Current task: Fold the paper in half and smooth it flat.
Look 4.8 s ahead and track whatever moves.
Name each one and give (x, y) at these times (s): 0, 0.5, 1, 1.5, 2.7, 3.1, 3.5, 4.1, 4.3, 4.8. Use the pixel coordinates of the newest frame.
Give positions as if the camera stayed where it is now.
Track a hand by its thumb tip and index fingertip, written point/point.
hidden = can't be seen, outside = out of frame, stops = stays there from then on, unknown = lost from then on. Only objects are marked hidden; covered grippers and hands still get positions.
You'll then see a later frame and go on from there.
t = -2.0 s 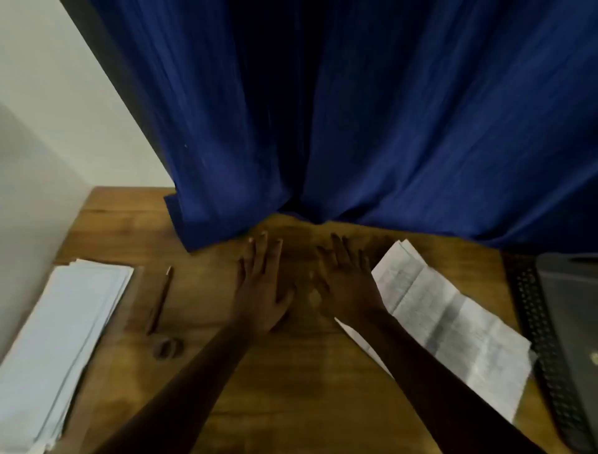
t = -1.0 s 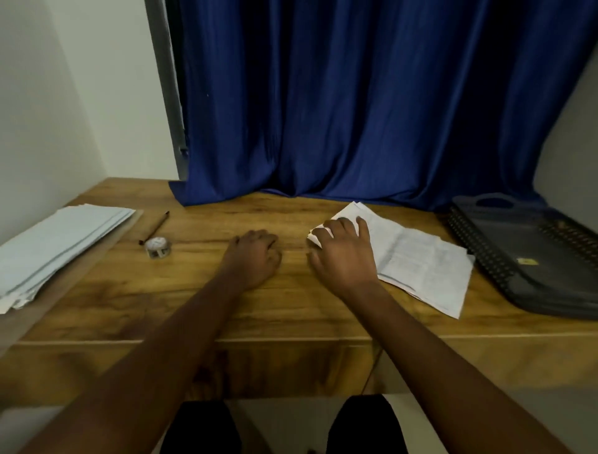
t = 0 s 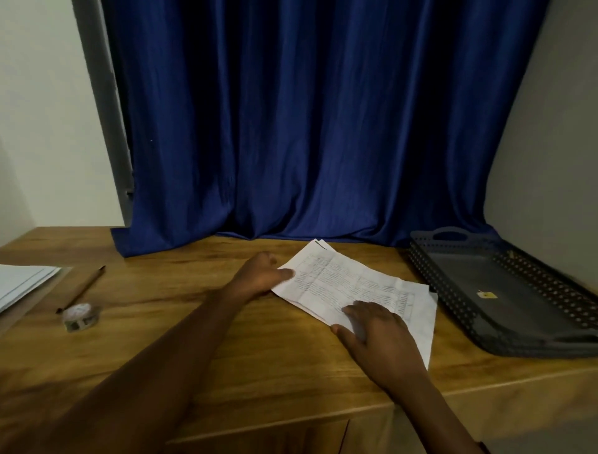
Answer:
printed white paper sheet: (355, 290) (327, 278) (335, 281) (325, 279) (257, 340) (258, 364) (257, 364) (254, 362) (251, 364) (230, 344)
stack of printed papers: (358, 293) (329, 281) (340, 284) (388, 286) (328, 290) stops
left hand: (294, 272)/(278, 259) (263, 260)/(260, 253) (278, 267)/(265, 254) (262, 252)/(265, 250) (189, 339)/(179, 303) (217, 362)/(216, 319) (211, 359)/(211, 317) (184, 358)/(174, 320) (179, 363)/(167, 324) (28, 324)/(113, 309)
right hand: (335, 324)/(343, 306) (339, 325)/(355, 298) (359, 316)/(369, 294) (356, 318)/(370, 292) (217, 356)/(237, 316) (223, 367)/(226, 325) (213, 360)/(229, 321) (205, 384)/(222, 330) outside/(181, 370) (223, 394)/(197, 378)

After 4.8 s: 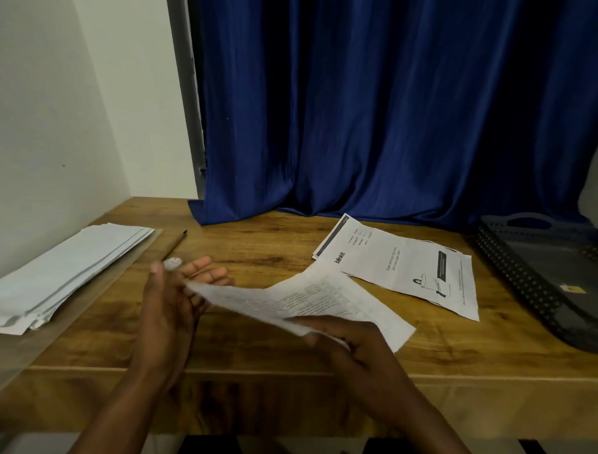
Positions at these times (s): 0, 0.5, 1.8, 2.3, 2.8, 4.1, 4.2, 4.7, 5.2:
printed white paper sheet: (304, 301) (313, 299) (314, 307) (311, 314) (310, 316) (314, 321) (314, 321) (310, 320) (317, 351)
left hand: (159, 260)/(211, 260) (280, 284)/(250, 247) (296, 325)/(298, 282) (297, 372)/(293, 300) (257, 324)/(261, 286) (294, 346)/(312, 297) (297, 337)/(305, 290) (289, 331)/(277, 287) (269, 305)/(265, 273)
right hand: (310, 335)/(289, 318) (346, 290)/(370, 256) (308, 328)/(332, 282) (319, 378)/(324, 313) (357, 332)/(353, 299) (273, 331)/(296, 285) (278, 332)/(300, 288) (315, 346)/(338, 290) (318, 389)/(314, 332)

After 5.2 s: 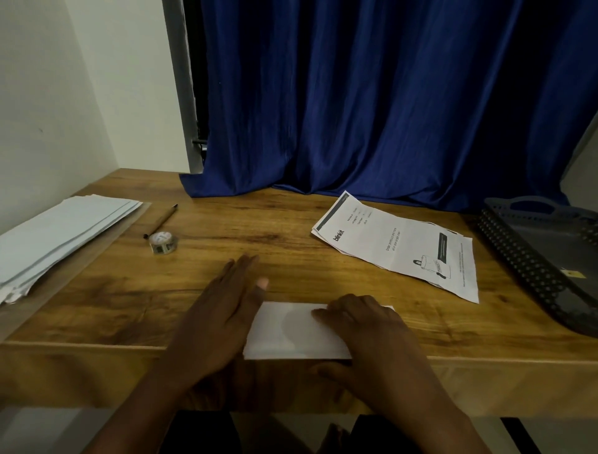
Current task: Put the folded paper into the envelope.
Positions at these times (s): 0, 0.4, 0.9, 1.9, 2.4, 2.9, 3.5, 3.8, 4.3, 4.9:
printed white paper sheet: (313, 330) (360, 247) (311, 287) (313, 292) (314, 292) (312, 296) (379, 334) (382, 331) (381, 324) (377, 323)
white envelope: (54, 237) (54, 237) (54, 237) (52, 234) (7, 193) (195, 173) (328, 249) (316, 248) (302, 239) (302, 237)
left hand: (264, 283)/(260, 250) (270, 297)/(265, 260) (275, 302)/(270, 265) (62, 252)/(35, 244) outside (172, 202)/(186, 206) (357, 312)/(361, 256) (358, 321)/(390, 230) (349, 309)/(372, 225) (352, 310)/(379, 232)
right hand: (313, 369)/(310, 311) (365, 246)/(351, 254) (306, 266)/(307, 265) (305, 275)/(309, 277) (308, 276)/(311, 274) (303, 276)/(296, 270) (364, 266)/(359, 255) (363, 266)/(359, 264) (365, 272)/(362, 274) (361, 277)/(361, 285)

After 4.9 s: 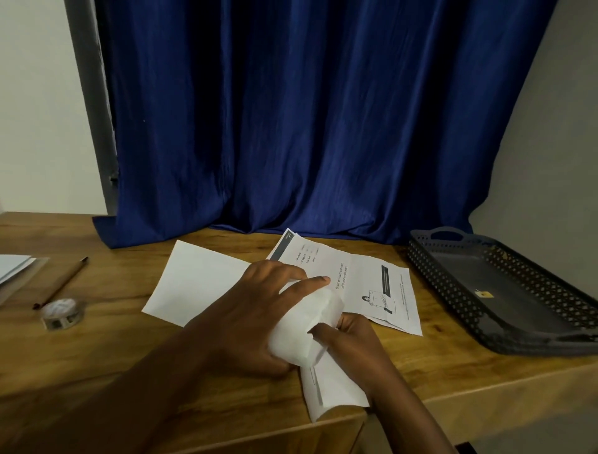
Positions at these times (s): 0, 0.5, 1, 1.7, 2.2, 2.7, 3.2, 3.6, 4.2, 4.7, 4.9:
printed white paper sheet: (329, 379) (331, 379) (378, 325) (374, 361) (371, 349) (367, 340) (338, 324) (338, 304) hidden hidden hidden
white envelope: (243, 300) (245, 302) (225, 288) (224, 290) (216, 291) (222, 292) (222, 293) (212, 291) (221, 292) (222, 298) (224, 316)
left hand: (303, 370)/(323, 279) (303, 363)/(318, 274) (294, 338)/(297, 251) (299, 351)/(311, 266) (301, 340)/(308, 259) (301, 346)/(313, 260) (301, 347)/(310, 263) (300, 332)/(302, 251) (304, 346)/(315, 266) (311, 349)/(311, 264) (305, 315)/(313, 273)
right hand: (309, 328)/(310, 339) (302, 306)/(304, 312) (372, 315)/(390, 268) (353, 333)/(349, 329) (346, 312)/(363, 322) (343, 307)/(351, 306) (308, 291)/(327, 264) (395, 306)/(391, 311) (301, 313)/(285, 312) (311, 309)/(325, 292) (319, 305)/(325, 290)

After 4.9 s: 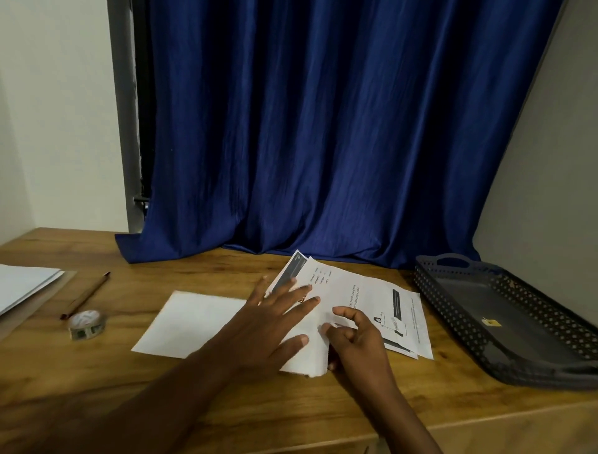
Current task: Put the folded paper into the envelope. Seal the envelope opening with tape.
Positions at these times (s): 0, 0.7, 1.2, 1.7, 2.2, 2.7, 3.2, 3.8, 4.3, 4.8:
white envelope: (235, 332) (235, 337) (247, 348) (225, 445) (229, 384) (201, 397) stops
small clear tape roll: (86, 325) (86, 325) (86, 325) (86, 325) (86, 325) (86, 325) (84, 325) (182, 310) (249, 346) (253, 351)
left hand: (312, 335)/(320, 294) (297, 346)/(303, 314) (287, 371)/(282, 309) outside/(154, 400) (122, 365)/(111, 316) (132, 375)/(123, 356) (92, 341)/(90, 305) (189, 325)/(188, 293) (253, 365)/(251, 331) (258, 364)/(254, 325)
right hand: (325, 326)/(331, 312) (304, 350)/(296, 338) (301, 384)/(302, 339) outside/(309, 425) (322, 340)/(316, 336) (291, 360)/(290, 358) (290, 357)/(292, 345) (304, 341)/(299, 332) (311, 342)/(309, 332) (263, 358)/(260, 334)

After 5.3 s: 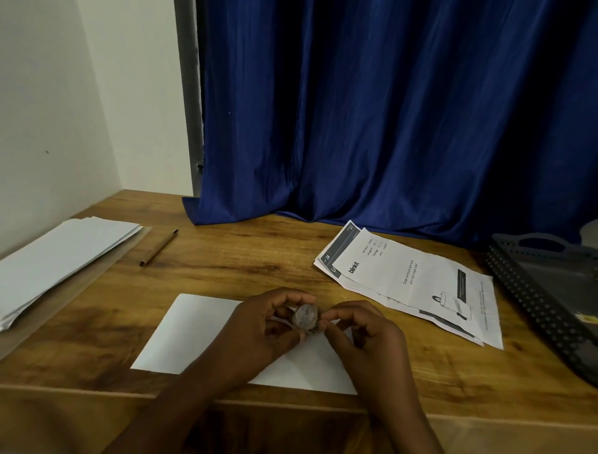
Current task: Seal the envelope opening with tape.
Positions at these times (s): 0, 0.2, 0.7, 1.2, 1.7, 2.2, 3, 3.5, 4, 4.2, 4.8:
left hand: (302, 333)/(312, 300) (307, 330)/(311, 298) (308, 327)/(307, 300) (307, 320)/(311, 305) (301, 316)/(309, 308) (307, 322)/(311, 304) (307, 328)/(308, 302) (307, 323)/(308, 304) (297, 310)/(311, 311) (297, 313)/(312, 306) (301, 320)/(312, 294)
right hand: (323, 328)/(321, 317) (327, 326)/(326, 323) (324, 328)/(327, 318) (320, 327)/(318, 319) (324, 329)/(319, 322) (319, 329)/(317, 313) (320, 329)/(317, 309) (323, 328)/(318, 316) (321, 332)/(321, 310) (327, 324)/(324, 303) (325, 321)/(327, 319)

